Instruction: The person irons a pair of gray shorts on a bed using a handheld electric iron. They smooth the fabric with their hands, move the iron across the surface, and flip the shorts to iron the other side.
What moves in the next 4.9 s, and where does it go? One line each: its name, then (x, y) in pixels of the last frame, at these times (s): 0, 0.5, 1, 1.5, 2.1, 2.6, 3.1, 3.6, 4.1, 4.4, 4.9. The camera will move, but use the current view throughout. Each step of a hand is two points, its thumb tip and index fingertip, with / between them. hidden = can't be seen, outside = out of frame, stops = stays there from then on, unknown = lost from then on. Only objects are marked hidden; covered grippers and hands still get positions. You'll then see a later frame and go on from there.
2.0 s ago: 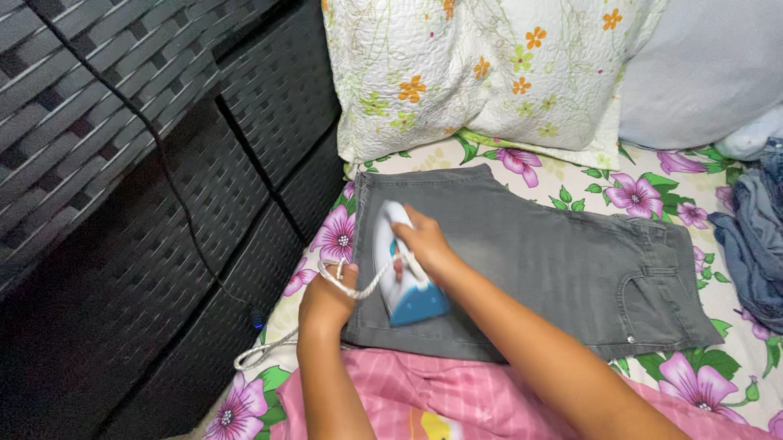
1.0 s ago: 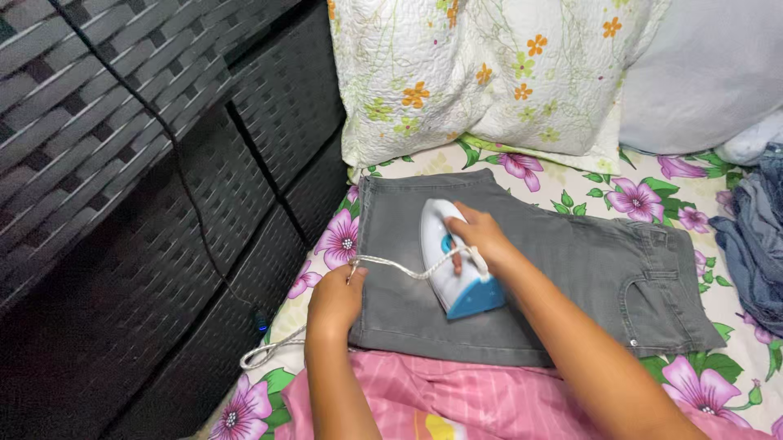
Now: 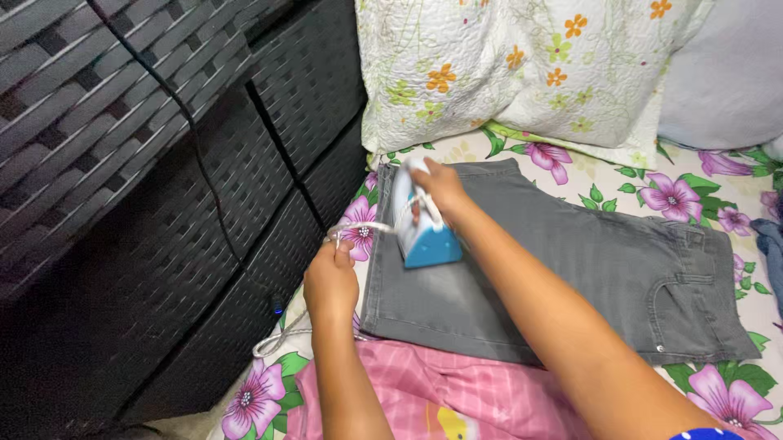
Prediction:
white and blue electric iron: (422, 215) (440, 255) (419, 302) (450, 326) (447, 331) (444, 323) (418, 296) (420, 266) (434, 281) (422, 218) (464, 270)
white braided iron cord: (339, 230) (346, 240) (339, 235) (364, 233) (364, 240) (361, 241) (351, 241) (345, 243) (348, 244) (344, 215) (367, 231)
left hand: (343, 245)/(348, 247) (350, 241)/(348, 249) (335, 235)/(336, 234) (360, 241)/(357, 240) (360, 245)/(356, 244) (356, 241)/(353, 240) (356, 240)/(351, 243) (358, 245)/(352, 238) (356, 249)/(354, 238) (348, 247)/(342, 232) (358, 247)/(355, 236)
right hand: (413, 172)/(420, 159) (424, 223)/(415, 204) (403, 290)/(376, 267) (440, 319)/(406, 294) (441, 322)/(404, 296) (431, 309)/(404, 281) (406, 275)/(391, 248) (405, 232)/(404, 208) (432, 234)/(436, 213) (418, 171)/(424, 157) (466, 227)/(471, 209)

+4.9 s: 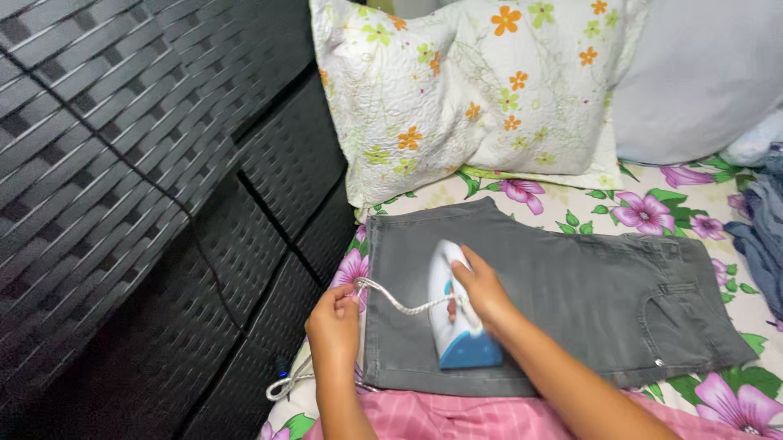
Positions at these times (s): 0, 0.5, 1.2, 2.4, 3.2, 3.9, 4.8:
white and blue electric iron: (459, 308) (454, 252) (461, 271) (419, 294) (422, 331) (440, 304) (439, 254)
white braided iron cord: (360, 284) (365, 263) (370, 274) (346, 285) (336, 298) (366, 268) (366, 268)
left hand: (353, 300)/(350, 289) (360, 306)/(363, 293) (366, 305)/(369, 292) (352, 304)/(354, 294) (357, 314)/(354, 309) (456, 307)/(429, 290) (444, 217)/(428, 220)
right hand: (453, 266)/(458, 248) (451, 205)/(455, 194) (455, 225)/(459, 210) (403, 251)/(409, 231) (420, 294)/(432, 274) (515, 334)/(513, 310) (565, 334)/(563, 308)

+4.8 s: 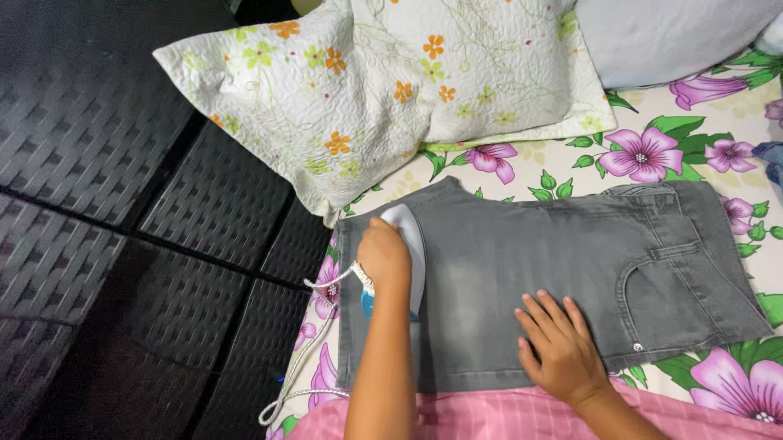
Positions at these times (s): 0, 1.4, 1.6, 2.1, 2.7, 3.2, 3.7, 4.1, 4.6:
white and blue electric iron: (396, 263) (429, 291) (432, 291) (424, 246) (423, 243) (432, 297) (444, 340) (448, 330) (445, 340)
white braided iron cord: (311, 285) (311, 285) (311, 285) (311, 285) (311, 285) (311, 285) (311, 285) (311, 285) (361, 322)
left hand: (395, 224)/(379, 230) (434, 260)/(414, 263) (434, 256)/(414, 259) (427, 214)/(409, 214) (427, 208)/(408, 211) (437, 259)/(419, 261) (450, 299)/(433, 301) (448, 289)/(430, 292) (351, 344)/(342, 320)

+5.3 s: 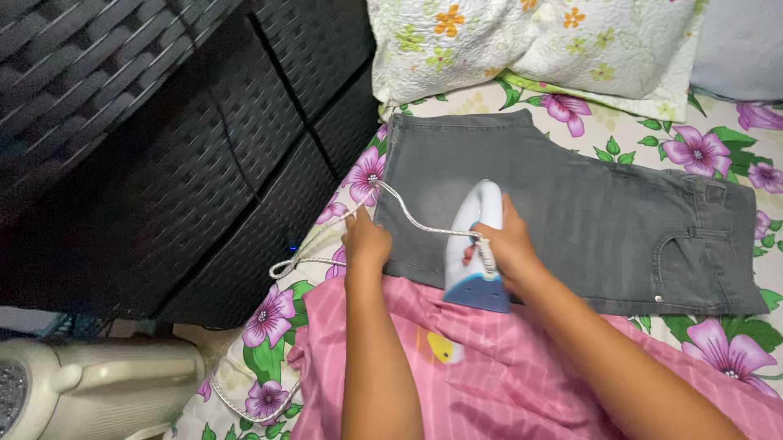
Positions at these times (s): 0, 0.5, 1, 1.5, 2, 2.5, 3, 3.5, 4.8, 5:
white and blue electric iron: (476, 248) (457, 273) (404, 257) (401, 260) (420, 273) (417, 266) (392, 232) (395, 192) (414, 155) (405, 133)
white braided iron cord: (377, 186) (313, 208) (277, 205) (276, 216) (272, 216) (275, 214) (275, 204) (268, 198) (254, 165) (239, 157)
left hand: (380, 227)/(358, 203) (325, 195)/(315, 194) (291, 205)/(276, 202) (286, 209)/(269, 201) (290, 204)/(270, 194) (292, 209)/(270, 202) (305, 205)/(282, 198) (314, 203)/(288, 195) (317, 181)/(308, 179) (308, 184)/(302, 181)
right hand: (472, 230)/(484, 191) (455, 285)/(423, 234) (406, 258)/(374, 214) (407, 265)/(364, 225) (424, 286)/(384, 238) (420, 272)/(388, 225) (388, 226)/(367, 183) (385, 182)/(374, 147) (409, 144)/(403, 111) (394, 113)/(389, 92)

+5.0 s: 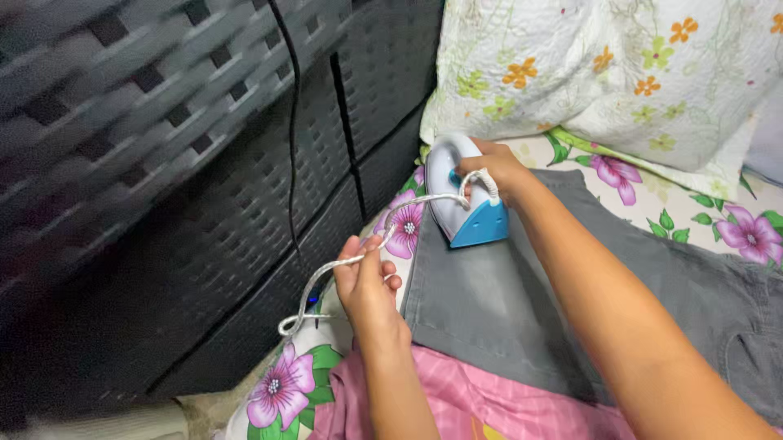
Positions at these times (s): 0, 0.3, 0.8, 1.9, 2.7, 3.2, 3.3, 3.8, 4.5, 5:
white and blue electric iron: (464, 192) (470, 209) (467, 189) (466, 236) (463, 234) (470, 230) (466, 257) (452, 298) (506, 242) (518, 294)
white braided iron cord: (371, 251) (372, 249) (370, 250) (362, 249) (365, 248) (367, 248) (370, 248) (373, 251) (390, 248) (409, 254)
left hand: (370, 244)/(357, 237) (366, 247)/(354, 239) (359, 250)/(348, 240) (351, 248)/(342, 240) (355, 248)/(344, 240) (358, 248)/(347, 238) (358, 249)/(348, 239) (362, 252)/(349, 241) (379, 246)/(371, 237) (400, 250)/(390, 238)
right hand: (458, 171)/(449, 146) (462, 193)/(455, 186) (453, 160)/(456, 171) (456, 205)/(459, 212) (455, 203)/(458, 212) (457, 199)/(460, 205) (453, 227)/(457, 231) (438, 269)/(444, 272) (493, 215)/(494, 224) (508, 263)/(507, 266)

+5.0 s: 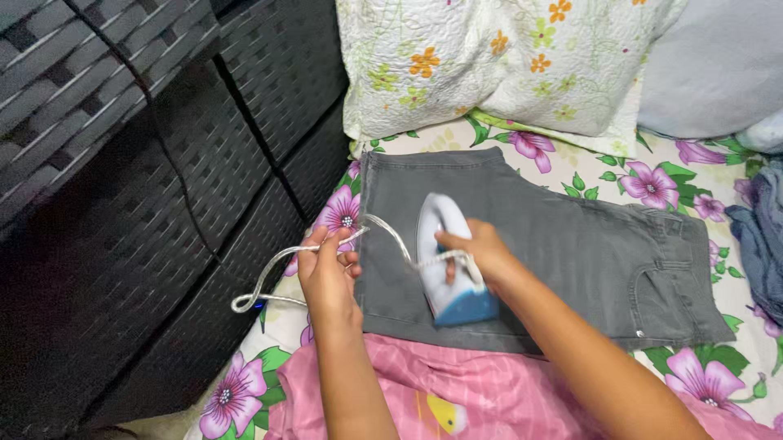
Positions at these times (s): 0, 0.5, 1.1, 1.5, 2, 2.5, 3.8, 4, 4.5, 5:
white and blue electric iron: (451, 263) (425, 186) (448, 302) (401, 294) (403, 304) (419, 317) (404, 262) (404, 251) (394, 239) (434, 321)
white braided iron cord: (344, 241) (325, 233) (327, 247) (299, 252) (302, 255) (313, 261) (307, 252) (307, 252) (301, 250) (317, 256)
left hand: (333, 237)/(325, 228) (322, 231)/(315, 224) (301, 240)/(298, 229) (274, 249)/(268, 240) (280, 248)/(272, 239) (285, 247)/(280, 237) (291, 250)/(288, 240) (290, 249)/(286, 240) (287, 249)/(283, 240) (292, 247)/(290, 235)
right hand: (438, 236)/(440, 239) (407, 158)/(409, 166) (454, 306)/(438, 296) (410, 302)/(397, 293) (407, 312)/(396, 303) (421, 326)/(403, 313) (393, 250)/(391, 244) (392, 238)/(389, 232) (378, 222)/(377, 217) (425, 320)/(416, 310)

